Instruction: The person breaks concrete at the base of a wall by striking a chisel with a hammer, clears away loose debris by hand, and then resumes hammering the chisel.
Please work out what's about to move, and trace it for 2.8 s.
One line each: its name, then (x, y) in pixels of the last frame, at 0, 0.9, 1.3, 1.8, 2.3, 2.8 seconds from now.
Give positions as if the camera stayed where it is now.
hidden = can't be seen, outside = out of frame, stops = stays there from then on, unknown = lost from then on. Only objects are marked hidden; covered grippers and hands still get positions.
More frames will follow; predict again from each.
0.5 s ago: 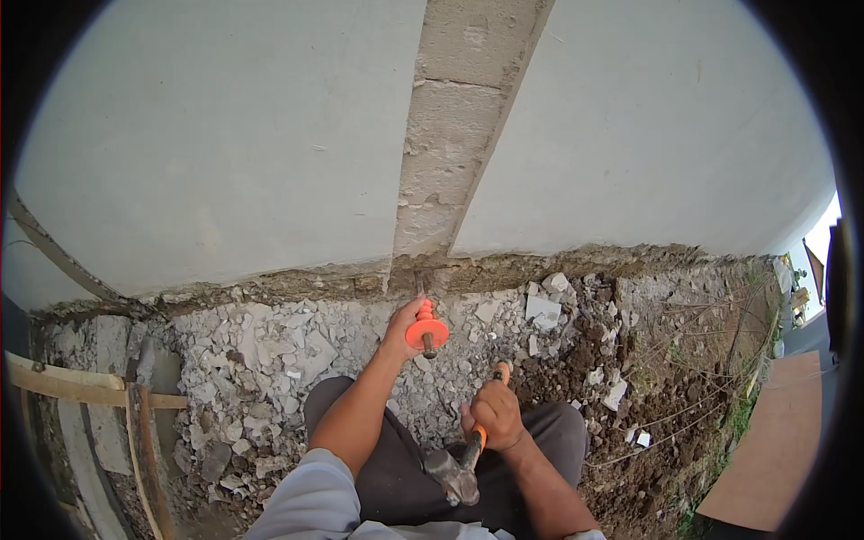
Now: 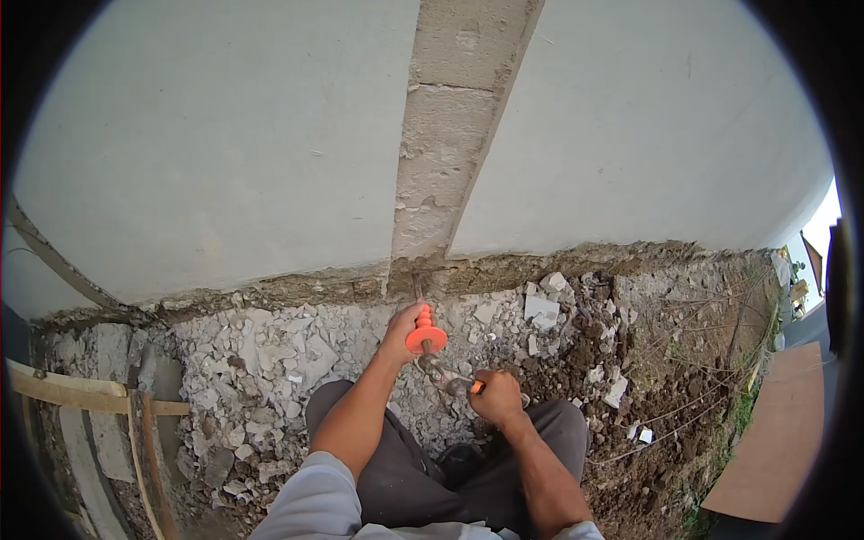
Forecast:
hammer with orange and black handle: (471, 386) (470, 385) (501, 431) (509, 439) (506, 430) (512, 431)

